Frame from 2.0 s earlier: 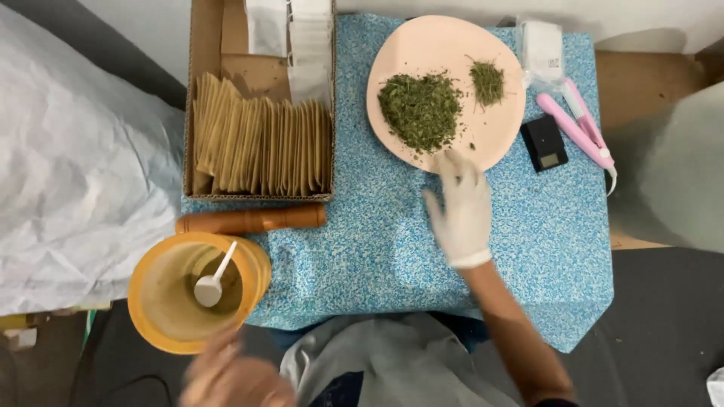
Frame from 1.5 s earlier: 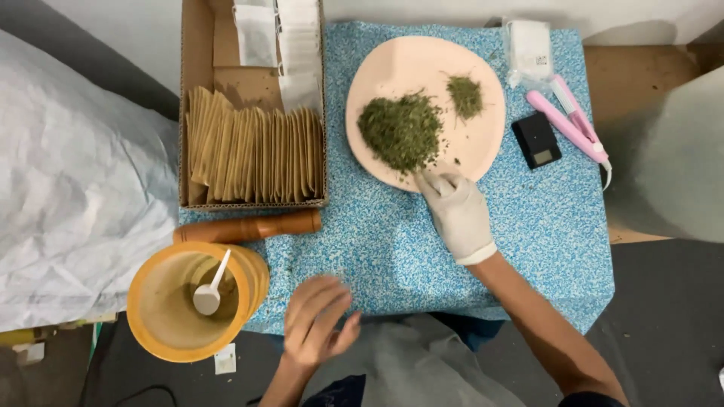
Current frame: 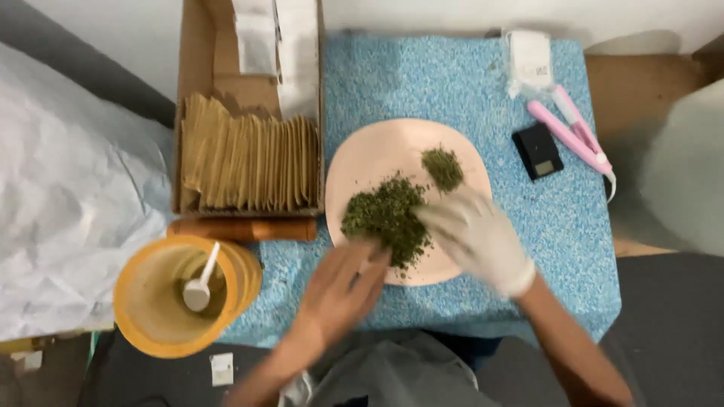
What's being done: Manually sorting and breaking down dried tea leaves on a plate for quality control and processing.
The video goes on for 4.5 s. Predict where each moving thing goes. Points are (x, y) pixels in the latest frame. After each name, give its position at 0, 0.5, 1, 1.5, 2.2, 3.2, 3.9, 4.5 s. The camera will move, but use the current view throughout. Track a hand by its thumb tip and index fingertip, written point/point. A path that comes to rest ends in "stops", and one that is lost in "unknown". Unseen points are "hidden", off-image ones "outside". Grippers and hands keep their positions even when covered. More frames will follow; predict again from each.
left hand: (382, 277)/(381, 261) (399, 208)/(407, 199) (402, 222)/(407, 209) (411, 235)/(400, 216) (404, 219)/(400, 221) (401, 216)/(401, 219) (403, 211)/(401, 199) (411, 224)/(411, 206)
right hand: (430, 232)/(415, 214) (414, 207)/(411, 197) (420, 209)/(419, 200) (418, 228)/(415, 215) (413, 223)/(407, 216) (412, 218)/(408, 215) (424, 190)/(426, 193) (457, 172)/(461, 170)

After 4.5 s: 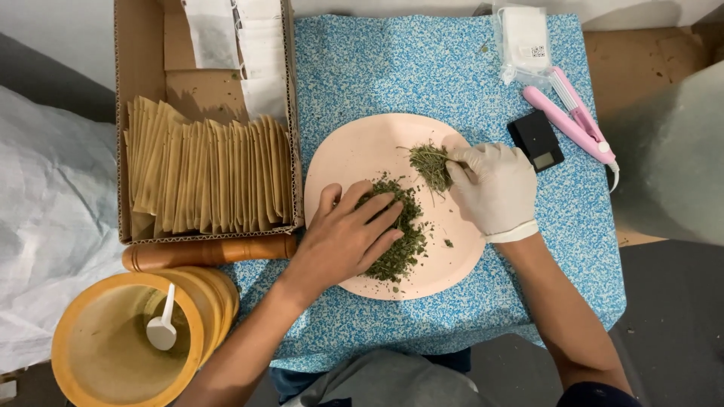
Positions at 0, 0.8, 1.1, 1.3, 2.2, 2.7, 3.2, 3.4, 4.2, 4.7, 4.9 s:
left hand: (401, 231)/(401, 209) (388, 220)/(389, 211) (389, 221)/(392, 213) (394, 227)/(396, 220) (381, 208)/(386, 202) (390, 211)/(393, 199) (380, 207)/(382, 207) (381, 205)/(382, 207) (380, 203)/(383, 191) (401, 228)/(394, 201) (403, 230)/(392, 205)
right hand: (451, 165)/(456, 163) (407, 222)/(399, 221) (402, 224)/(403, 226) (408, 226)/(402, 226) (431, 178)/(434, 180) (425, 181)/(426, 183) (408, 201)/(414, 198) (408, 200)/(412, 197) (451, 165)/(458, 159) (409, 194)/(413, 188) (408, 195)/(412, 190)

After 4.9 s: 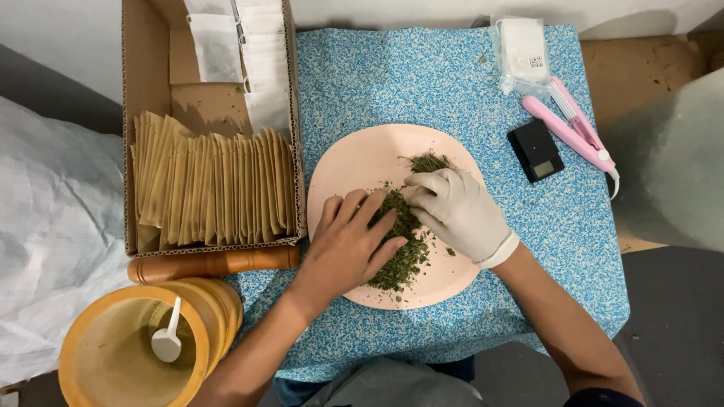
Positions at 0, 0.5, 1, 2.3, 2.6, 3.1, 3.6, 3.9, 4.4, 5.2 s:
left hand: (405, 240)/(394, 216) (390, 227)/(399, 208) (390, 226)/(400, 224) (388, 226)/(394, 226) (399, 230)/(400, 222) (381, 229)/(390, 225) (373, 227)/(382, 229) (375, 229)/(383, 229) (392, 231)/(396, 231) (381, 220)/(392, 218)
right hand: (410, 205)/(414, 199) (407, 209)/(412, 204) (401, 219)/(408, 216) (426, 190)/(428, 187) (450, 171)/(458, 172) (430, 195)/(431, 196) (398, 230)/(399, 224) (400, 232)/(400, 228) (405, 228)/(406, 225) (451, 176)/(455, 178)

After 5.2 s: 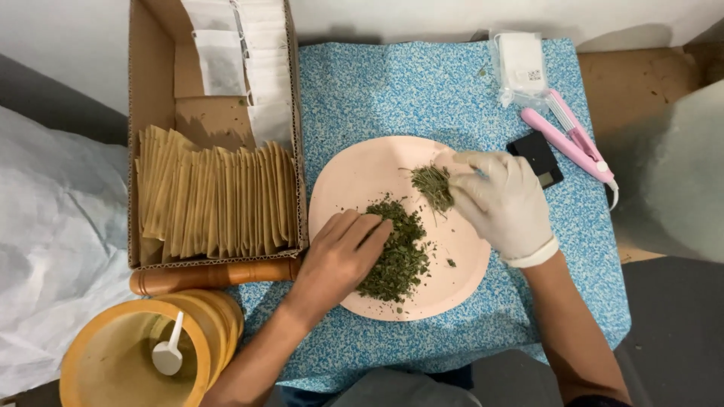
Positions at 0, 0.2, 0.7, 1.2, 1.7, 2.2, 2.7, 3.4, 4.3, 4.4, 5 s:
left hand: (381, 233)/(393, 230) (377, 232)/(394, 227) (370, 229)/(383, 223) (374, 239)/(386, 228) (372, 237)/(387, 226) (374, 230)/(389, 215) (379, 228)/(389, 216) (386, 231)/(392, 234) (381, 233)/(386, 228) stops
right hand: (451, 188)/(455, 190) (458, 181)/(462, 183) (441, 190)/(447, 186) (404, 195)/(403, 195) (397, 200)/(404, 192) (400, 208)/(408, 193) (399, 212)/(409, 201) (399, 223)/(405, 218) (418, 200)/(425, 201) (428, 188)/(434, 192) (451, 177)/(456, 177)

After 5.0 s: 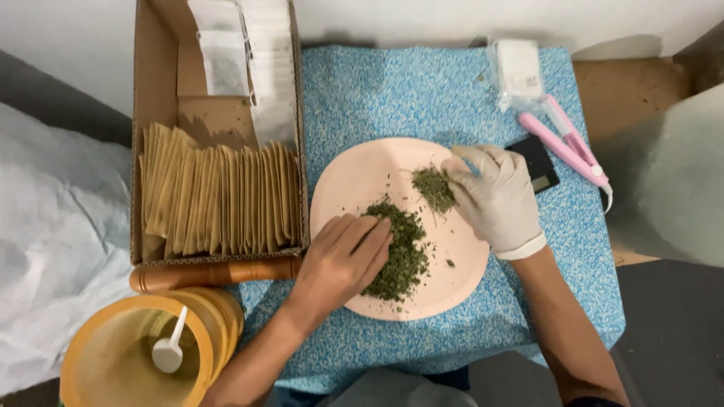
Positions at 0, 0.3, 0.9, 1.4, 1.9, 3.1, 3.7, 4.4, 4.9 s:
left hand: (390, 236)/(393, 228) (374, 234)/(390, 221) (375, 254)/(378, 253) (384, 251)/(381, 254) (394, 249)/(385, 253) (412, 276)/(400, 264) (411, 274)/(395, 259) (396, 265)/(401, 265) (389, 243)/(395, 241)
right hand: (450, 180)/(455, 180) (435, 191)/(439, 170) (396, 246)/(398, 236) (398, 244)/(396, 228) (401, 247)/(397, 238) (414, 255)/(421, 247) (414, 265)/(418, 255) (412, 273)/(416, 268) (412, 263)/(407, 259)

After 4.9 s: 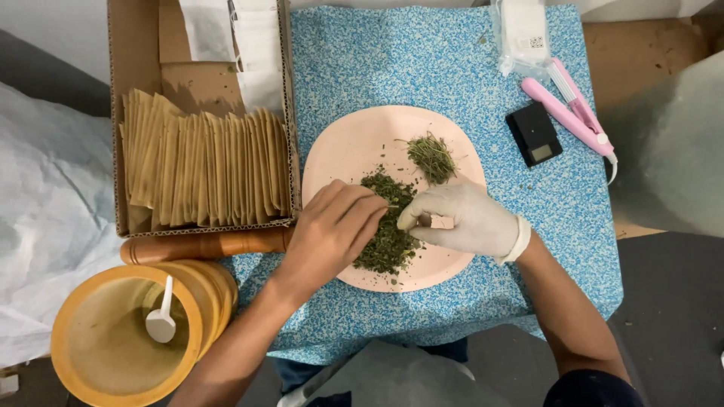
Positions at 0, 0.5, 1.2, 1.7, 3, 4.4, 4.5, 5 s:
left hand: (382, 211)/(387, 209) (386, 214)/(392, 213) (396, 222)/(398, 222) (394, 213)/(393, 210) (385, 215)/(392, 212) (380, 228)/(391, 227) (379, 228)/(395, 222) (402, 248)/(388, 233)
right hand: (406, 233)/(401, 229) (403, 233)/(409, 227) (400, 229)/(418, 224) (397, 214)/(395, 207) (451, 146)/(455, 145) (403, 235)/(403, 233) (405, 232)/(402, 231) (399, 225)/(395, 220)

